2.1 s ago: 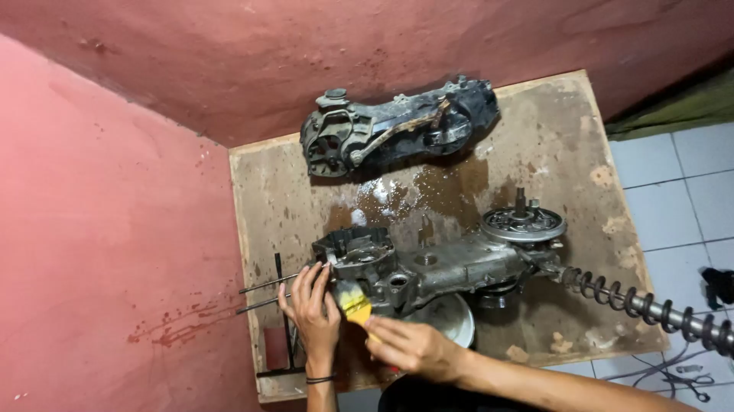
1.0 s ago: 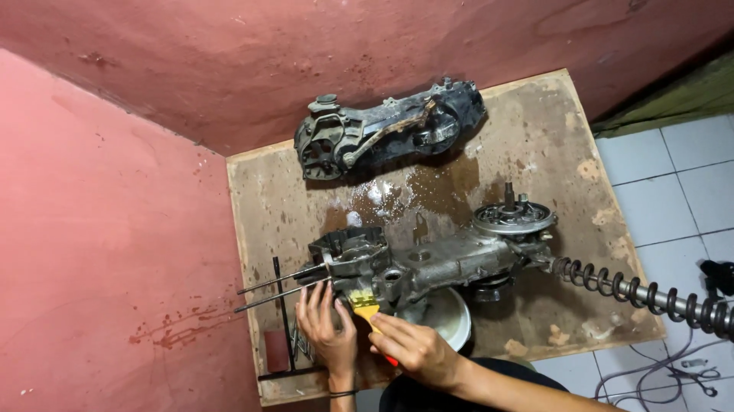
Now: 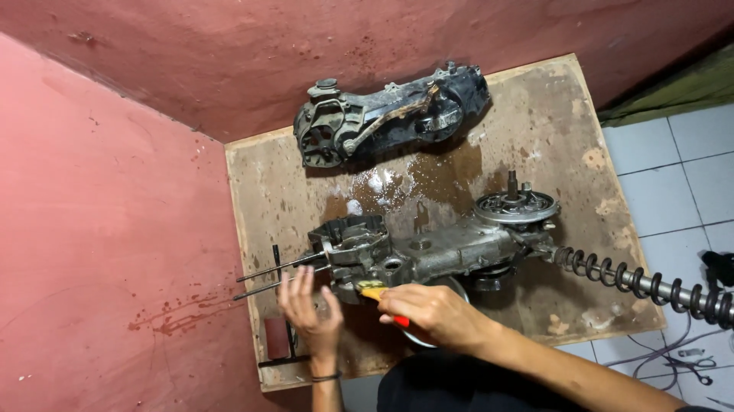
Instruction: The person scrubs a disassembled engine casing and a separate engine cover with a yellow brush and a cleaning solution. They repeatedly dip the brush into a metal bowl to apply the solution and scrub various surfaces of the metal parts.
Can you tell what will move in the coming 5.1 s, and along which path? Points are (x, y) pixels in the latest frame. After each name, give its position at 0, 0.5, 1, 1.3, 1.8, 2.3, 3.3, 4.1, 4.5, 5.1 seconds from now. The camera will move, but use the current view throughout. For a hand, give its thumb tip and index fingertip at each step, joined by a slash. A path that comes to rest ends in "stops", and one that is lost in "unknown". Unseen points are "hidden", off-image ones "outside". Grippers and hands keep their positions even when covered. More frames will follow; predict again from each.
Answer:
yellow brush with red tip: (380, 298) (399, 231) (432, 240) (426, 247) (387, 226) (374, 210) (366, 202) (433, 289) (472, 323) (449, 330)
left hand: (321, 286)/(308, 270) (320, 269)/(305, 256) (374, 257)/(356, 222) (375, 254)/(357, 206) (367, 262)/(356, 255) (332, 235)/(322, 225) (357, 253)/(352, 254) (370, 237)/(364, 246) (423, 238)/(408, 218) (393, 306)/(376, 282)
right hand: (386, 321)/(386, 307) (418, 223)/(415, 219) (451, 235)/(447, 232) (454, 243)/(447, 238) (380, 223)/(383, 219) (362, 183)/(377, 187) (354, 198)/(366, 195) (447, 322)/(443, 304) (479, 344)/(475, 327) (463, 343)/(448, 331)

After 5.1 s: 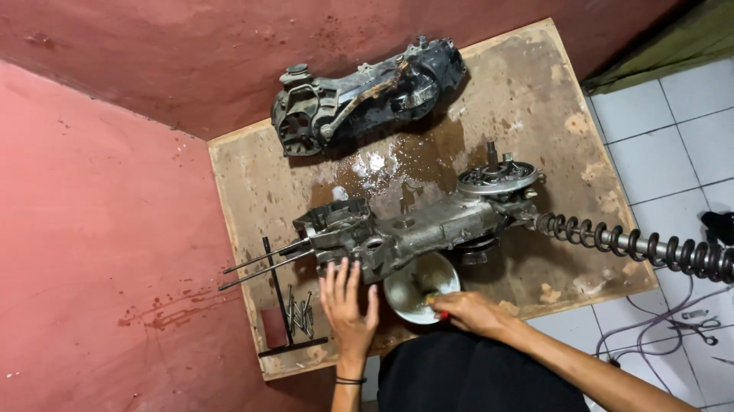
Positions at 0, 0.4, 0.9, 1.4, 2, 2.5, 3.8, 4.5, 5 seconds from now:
yellow brush with red tip: (435, 306) (429, 294) (404, 267) (460, 248) (434, 261) (503, 237) (444, 301) stops
engine casing with shock absorber: (424, 232) (426, 230) (426, 230) (425, 228) (425, 228) (426, 232) (426, 241) (413, 225) (399, 184)
left hand: (373, 286)/(353, 263) (379, 283)/(350, 265) (345, 287)/(334, 277) (345, 289)/(337, 279) (346, 289)/(340, 279) (331, 293)/(300, 283) (270, 271)/(277, 252) (260, 233)/(274, 229) (257, 178)/(270, 179)
right hand: (449, 316)/(434, 306) (440, 307)/(427, 297) (429, 265)/(417, 262) (483, 251)/(473, 246) (433, 279)/(433, 270) (529, 235)/(522, 234) (597, 265)/(617, 236) (595, 191)/(606, 181) (559, 80)/(561, 78)

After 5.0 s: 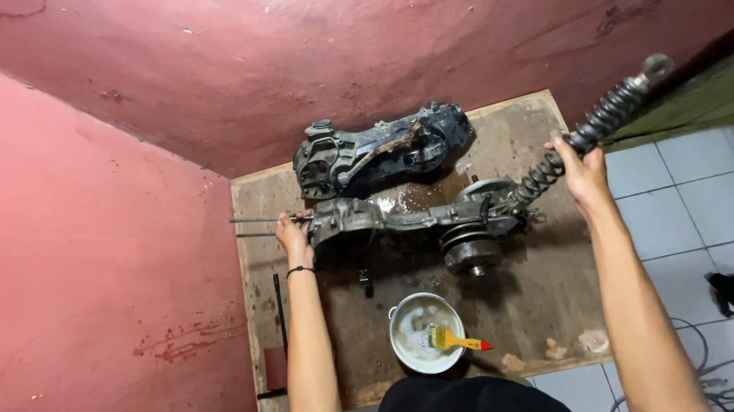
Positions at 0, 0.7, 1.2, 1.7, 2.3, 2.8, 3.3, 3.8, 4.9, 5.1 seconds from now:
engine casing with shock absorber: (413, 224) (414, 226) (416, 235) (409, 232) (409, 232) (409, 232) (409, 232) (425, 270) stops
dark engine cover with kickstarter: (383, 151) (383, 151) (383, 151) (386, 158) (389, 155) (389, 165) (388, 158) (385, 166) (394, 194) (399, 193)
left hand: (281, 213)/(293, 215) (282, 226)/(292, 225) (295, 242)/(285, 240) (305, 154)/(301, 156) (319, 138)/(310, 146) (341, 165)/(311, 162) (348, 163)/(294, 144) (383, 289)/(372, 260) stops
right hand: (557, 141)/(558, 140) (557, 133)/(557, 139) (567, 215)/(596, 205) (455, 124)/(435, 153) (412, 146)/(411, 158) (426, 183)/(424, 194) (421, 181)/(423, 197) (421, 170)/(422, 183) (437, 231)/(446, 238) (437, 231)/(447, 236)

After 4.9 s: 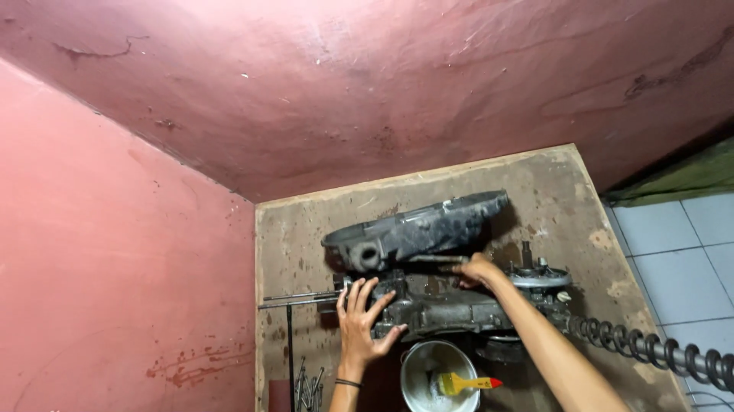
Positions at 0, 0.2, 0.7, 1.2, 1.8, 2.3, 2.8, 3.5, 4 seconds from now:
left hand: (404, 327)/(392, 294) (406, 330)/(394, 297) (407, 325)/(394, 294) (405, 324)/(390, 295) (410, 335)/(392, 303) (412, 338)/(396, 302) (336, 239)/(314, 246) (336, 245)/(339, 248) (344, 218)/(348, 223)
right hand: (454, 268)/(462, 276) (454, 268)/(464, 273) (627, 339)/(637, 330) (658, 301)/(657, 307) (662, 320)/(666, 323) (659, 324)/(659, 328) (666, 327)/(664, 309) (650, 329)/(654, 308) (658, 328)/(655, 326)

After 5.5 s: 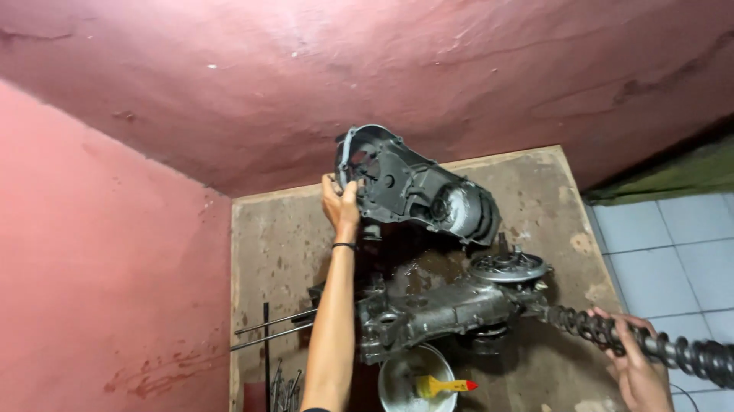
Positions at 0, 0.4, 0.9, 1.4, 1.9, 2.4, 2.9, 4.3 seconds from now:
dark engine cover with kickstarter: (415, 192) (402, 199) (393, 195) (387, 191) (396, 208) (396, 217) (405, 227) (401, 224)
left hand: (353, 181)/(341, 181) (314, 216)/(302, 205) (319, 232)/(323, 232) (373, 203)/(368, 185) (396, 244)/(398, 241) (408, 245)/(409, 249) (407, 254)/(407, 243) (315, 236)/(298, 226)
right hand: (622, 323)/(618, 318) (629, 315)/(625, 313) (637, 327)/(621, 323) (638, 332)/(629, 328) (640, 328)/(635, 325) (629, 329)/(624, 326) (635, 331)/(633, 327) (631, 337)/(632, 327)

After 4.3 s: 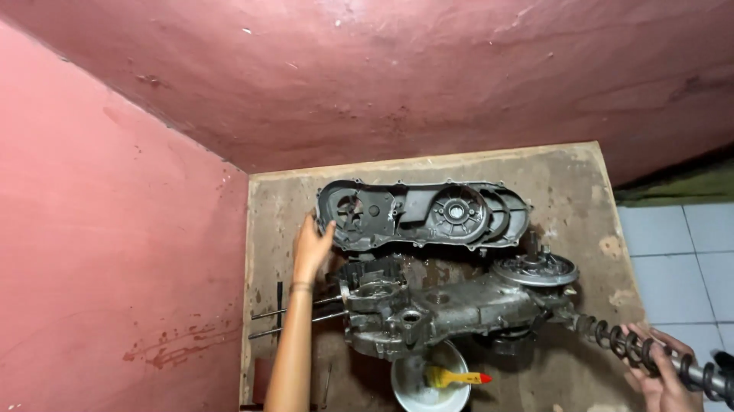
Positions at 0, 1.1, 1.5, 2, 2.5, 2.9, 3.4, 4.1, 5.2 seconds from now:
yellow brush with red tip: (453, 378) (453, 378) (447, 369) (442, 376) (440, 388) (474, 366) (446, 205) (427, 214) (452, 206)
left hand: (334, 222)/(316, 210) (414, 364)/(378, 318) (345, 362)/(322, 351) (341, 360)/(332, 343) (306, 302)/(301, 289) (329, 237)/(320, 227) (354, 234)/(314, 208) (361, 241)/(310, 208) (361, 241)/(311, 209)
right hand: (655, 346)/(655, 336) (632, 358)/(627, 355) (458, 375)/(474, 357) (449, 379)/(444, 364) (449, 390)/(440, 368) (484, 372)/(480, 354) (457, 208)/(457, 193) (449, 220)/(435, 206) (472, 234)/(451, 215)

